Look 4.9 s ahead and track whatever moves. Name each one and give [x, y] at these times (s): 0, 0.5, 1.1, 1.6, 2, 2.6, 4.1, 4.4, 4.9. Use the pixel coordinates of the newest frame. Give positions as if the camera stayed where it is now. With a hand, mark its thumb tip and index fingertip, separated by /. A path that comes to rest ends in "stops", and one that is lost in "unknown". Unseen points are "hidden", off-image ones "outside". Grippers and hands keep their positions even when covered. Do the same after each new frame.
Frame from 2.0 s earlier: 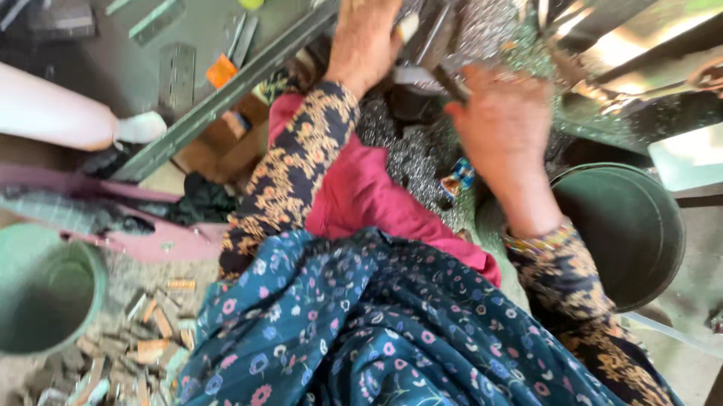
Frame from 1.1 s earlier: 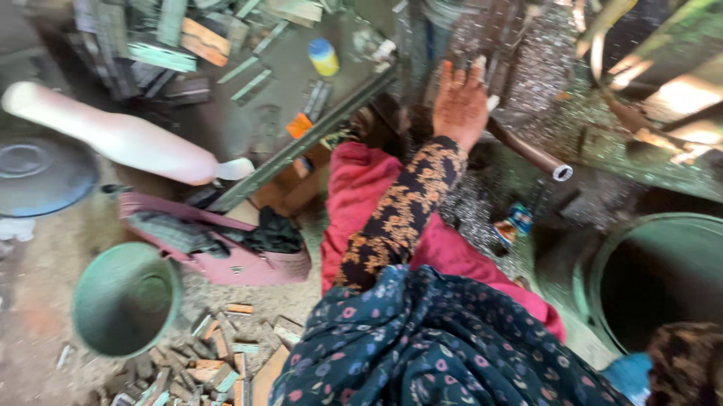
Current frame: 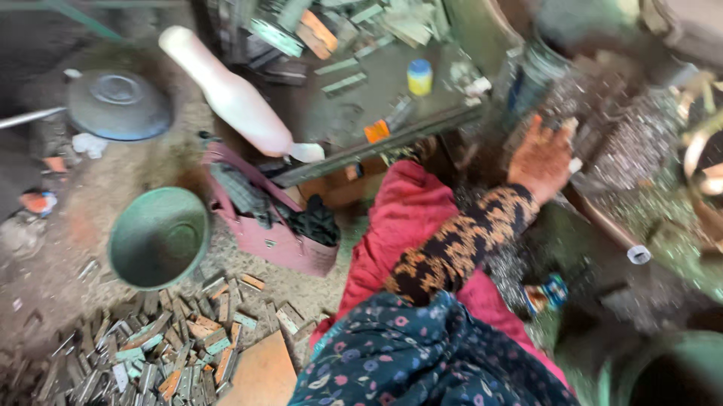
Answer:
metal tube lever handle: [604, 223] [604, 223] [587, 221] [564, 252] [563, 259] [547, 269] [584, 235] [576, 239] [560, 253]
dark steel hinge: [556, 122] [562, 116] [566, 121] [571, 117] [574, 115] [584, 100] [561, 144] [572, 134] [571, 129]
left hand: [576, 163]/[563, 144] [565, 157]/[564, 146] [576, 156]/[567, 150] [575, 155]/[567, 154] [583, 147]/[583, 131] [589, 138]/[582, 136] [581, 177]/[570, 139] [579, 171]/[570, 155] [573, 158]/[570, 145]
right hand: [600, 304]/[675, 269] [619, 299]/[721, 265] [595, 238]/[603, 238] [549, 273]/[570, 274] [544, 273]/[562, 276] [533, 277]/[551, 282] [577, 233]/[595, 225] [560, 248]/[589, 225] [541, 267]/[567, 254]

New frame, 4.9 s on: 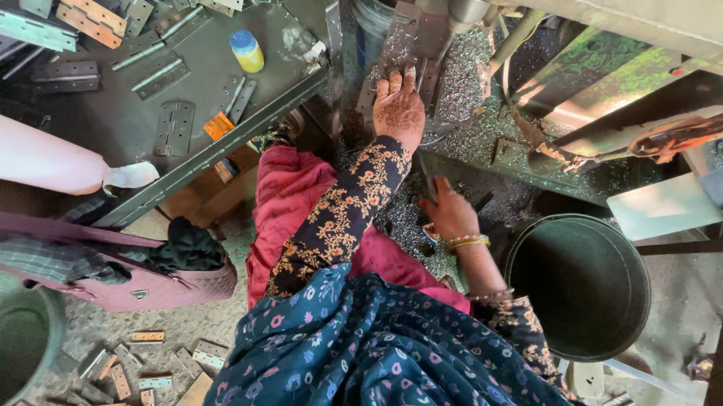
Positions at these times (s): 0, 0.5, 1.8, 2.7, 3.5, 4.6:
dark steel hinge: [404, 72] [405, 76] [407, 62] [406, 48] [406, 37] [407, 36]
left hand: [414, 99]/[409, 88] [418, 106]/[410, 100] [421, 93]/[415, 83] [421, 78]/[416, 67] [422, 72]/[420, 54] [427, 61]/[420, 38]
right hand: [420, 204]/[437, 186] [421, 209]/[435, 205] [424, 191]/[443, 184] [423, 207]/[436, 203] [427, 201]/[438, 200] [423, 210]/[432, 209]

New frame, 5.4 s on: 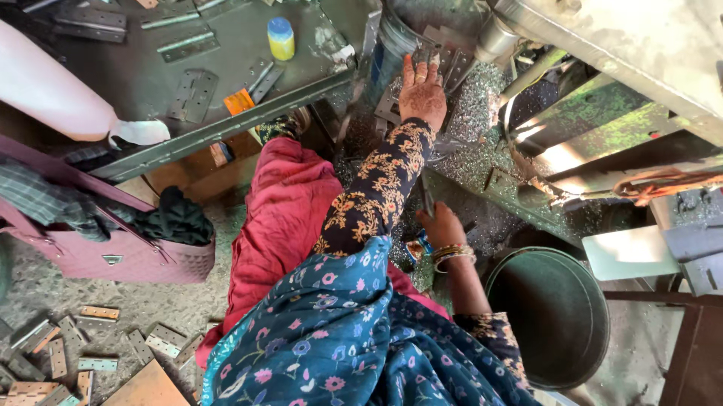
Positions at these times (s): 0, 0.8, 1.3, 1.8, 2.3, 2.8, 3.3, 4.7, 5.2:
metal tube lever handle: [428, 200] [440, 167] [440, 167] [440, 167] [440, 167] [436, 171] [442, 174] [415, 212] [415, 211]
grey steel hinge: [263, 80] [263, 80] [266, 55] [267, 61] [222, 36] [430, 112] [419, 106] [425, 66] [433, 54]
left hand: [443, 82]/[439, 69] [265, 79]/[245, 70] [261, 71]/[251, 70] [272, 77]/[252, 60] [242, 53]/[241, 45] [414, 129]/[415, 103] [432, 144]/[420, 127] [433, 99]/[431, 82] [437, 88]/[435, 73]
right hand: [418, 216]/[430, 216] [466, 154]/[474, 149] [455, 152]/[461, 152] [449, 155]/[455, 155] [447, 158]/[454, 159] [443, 168]/[452, 169] [425, 179]/[437, 172] [405, 222]/[418, 225] [405, 225]/[420, 225]

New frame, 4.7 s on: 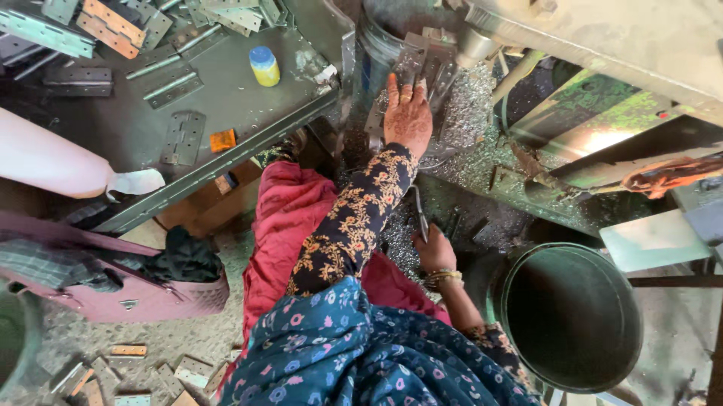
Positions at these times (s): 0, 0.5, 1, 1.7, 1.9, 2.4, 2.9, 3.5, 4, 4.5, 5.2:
metal tube lever handle: [421, 221] [421, 220] [443, 206] [443, 191] [421, 223] [421, 224] [423, 220] [425, 218] [429, 196] stops
grey steel hinge: [411, 77] [416, 64] [421, 150] [418, 103] [415, 98] [414, 90] [413, 74] [403, 79] hidden hidden hidden
grey steel hinge with rounded ends: [183, 138] [183, 138] [183, 138] [183, 138] [183, 138] [183, 138] [183, 138] [183, 138] [169, 134] [184, 118] [230, 91]
left hand: [425, 106]/[421, 88] [427, 94]/[424, 78] [408, 156]/[417, 145] [426, 126]/[421, 107] [427, 128]/[417, 110] [424, 120]/[419, 109] [425, 110]/[421, 98] [416, 112]/[417, 90] [194, 113]/[186, 112] [208, 116]/[176, 101] [248, 109]/[232, 78]
right hand: [413, 232]/[427, 233] [413, 235]/[429, 233] [456, 183]/[467, 170] [437, 193]/[449, 181] [412, 230]/[425, 224] [411, 235]/[426, 234] [410, 233]/[423, 233] [422, 232]/[437, 225] [466, 176]/[473, 168] [463, 175]/[469, 168] [451, 176]/[455, 172]

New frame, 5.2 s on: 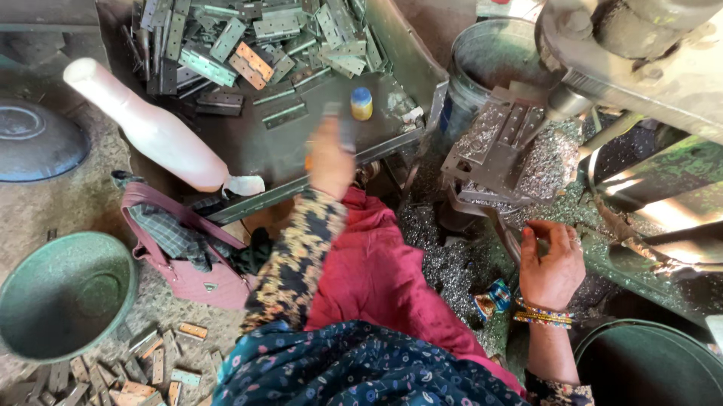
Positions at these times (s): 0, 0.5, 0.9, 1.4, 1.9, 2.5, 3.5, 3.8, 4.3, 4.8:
metal tube lever handle: [511, 242] [511, 242] [511, 242] [511, 242] [511, 242] [507, 238] [488, 270] [491, 269] [491, 266] [499, 259]
grey steel hinge with rounded ends: [336, 126] [450, 293] [439, 328] [449, 334] [482, 239] [491, 155] [496, 138] [499, 133] [500, 127] [504, 121]
left hand: [342, 141]/[335, 114] [458, 308]/[452, 281] [445, 343]/[445, 328] [454, 335]/[439, 292] [452, 244]/[462, 228] [494, 186]/[486, 173] [499, 165]/[497, 160] [504, 156]/[501, 148] [497, 161]/[496, 152] [509, 149]/[508, 139]
right hand: [528, 229]/[532, 226] [455, 330]/[467, 287] [439, 376]/[446, 324] [462, 360]/[454, 353] [502, 291]/[498, 273] [513, 265]/[517, 240] [478, 279]/[493, 283] [482, 278]/[499, 281] stops

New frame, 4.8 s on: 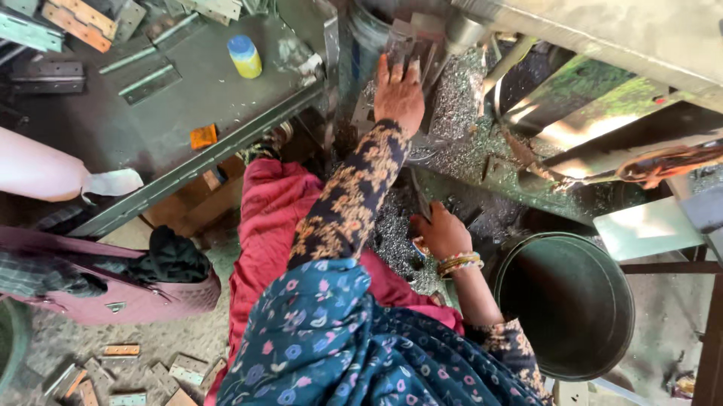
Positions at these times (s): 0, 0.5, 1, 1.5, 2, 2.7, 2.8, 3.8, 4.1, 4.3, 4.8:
metal tube lever handle: [424, 202] [418, 202] [426, 183] [428, 182] [424, 178] [414, 212] [415, 210] [412, 216] [420, 204] [412, 213] [423, 205]
grey steel hinge with rounded ends: [402, 56] [403, 51] [399, 65] [417, 72] [391, 90] [395, 91] [394, 88] [398, 74] [403, 58] [396, 59] [402, 51]
left hand: [416, 88]/[414, 76] [420, 86]/[416, 77] [419, 107]/[408, 91] [428, 100]/[425, 89] [409, 125]/[402, 116] [410, 119]/[402, 103] [409, 118]/[402, 103] [412, 110]/[407, 100] [418, 95]/[412, 90] [412, 97]/[409, 80] [420, 83]/[416, 63]
right hand: [414, 223]/[430, 222] [412, 224]/[427, 222] [438, 177]/[447, 162] [442, 166]/[446, 161] [427, 176]/[432, 172] [407, 222]/[423, 219] [410, 222]/[427, 218] [405, 223]/[420, 223] [411, 224]/[426, 221] [404, 222]/[419, 219] [414, 218]/[429, 214]

